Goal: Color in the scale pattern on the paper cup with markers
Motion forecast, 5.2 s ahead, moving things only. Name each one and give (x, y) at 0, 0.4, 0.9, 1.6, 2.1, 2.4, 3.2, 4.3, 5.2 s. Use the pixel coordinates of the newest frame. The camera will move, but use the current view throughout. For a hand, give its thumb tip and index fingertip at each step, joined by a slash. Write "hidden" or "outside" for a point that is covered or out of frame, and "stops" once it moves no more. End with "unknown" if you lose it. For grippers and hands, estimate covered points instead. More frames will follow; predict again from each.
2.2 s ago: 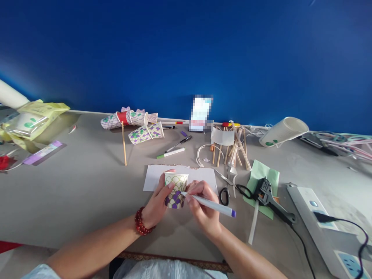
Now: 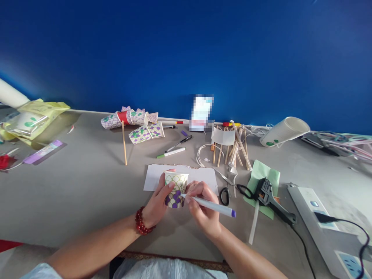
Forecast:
white marker with purple end: (209, 205) (210, 205) (208, 204) (207, 204) (208, 204) (209, 203) (209, 197) (223, 197) (220, 195)
left hand: (173, 179)/(175, 172) (174, 179)/(176, 171) (173, 179)/(175, 168) (173, 180)/(175, 171) (173, 178)/(176, 171) (172, 177)/(177, 172) (172, 176)/(174, 171) (164, 172)/(177, 167) (174, 178)/(181, 173)
right hand: (189, 196)/(192, 202) (190, 194)/(191, 201) (190, 194)/(191, 199) (187, 195)/(190, 201) (189, 194)/(191, 200) (189, 193)/(191, 200) (189, 189)/(192, 196) (206, 188)/(206, 194) (201, 189)/(202, 195)

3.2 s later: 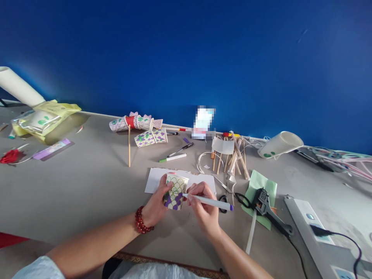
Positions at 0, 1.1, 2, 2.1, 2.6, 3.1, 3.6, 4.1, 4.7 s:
white marker with purple end: (208, 201) (222, 201) (219, 199) (216, 200) (216, 198) (213, 200) (211, 196) (211, 206) (209, 205)
left hand: (174, 180)/(176, 175) (166, 175)/(178, 172) (175, 182)/(182, 177) stops
right hand: (190, 192)/(192, 200) (206, 191)/(206, 198) (201, 192)/(202, 199) (198, 193)/(200, 200) (199, 190)/(200, 195) (195, 191)/(197, 195) (191, 188)/(193, 191) (192, 197)/(194, 203) (191, 196)/(193, 203)

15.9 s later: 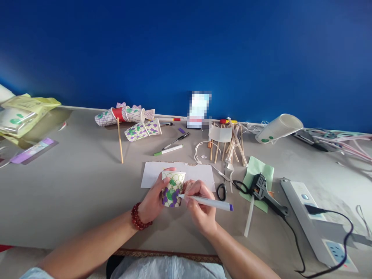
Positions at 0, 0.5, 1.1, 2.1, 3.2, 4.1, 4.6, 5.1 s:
white marker with purple end: (206, 201) (208, 200) (208, 198) (206, 200) (211, 192) (212, 199) (207, 206) (206, 204)
right hand: (188, 193)/(190, 202) (190, 191)/(192, 199) (190, 190)/(192, 198) (188, 190)/(190, 197) (194, 183)/(196, 190) (193, 190)/(194, 195) (186, 197)/(187, 202) (187, 194)/(188, 200)

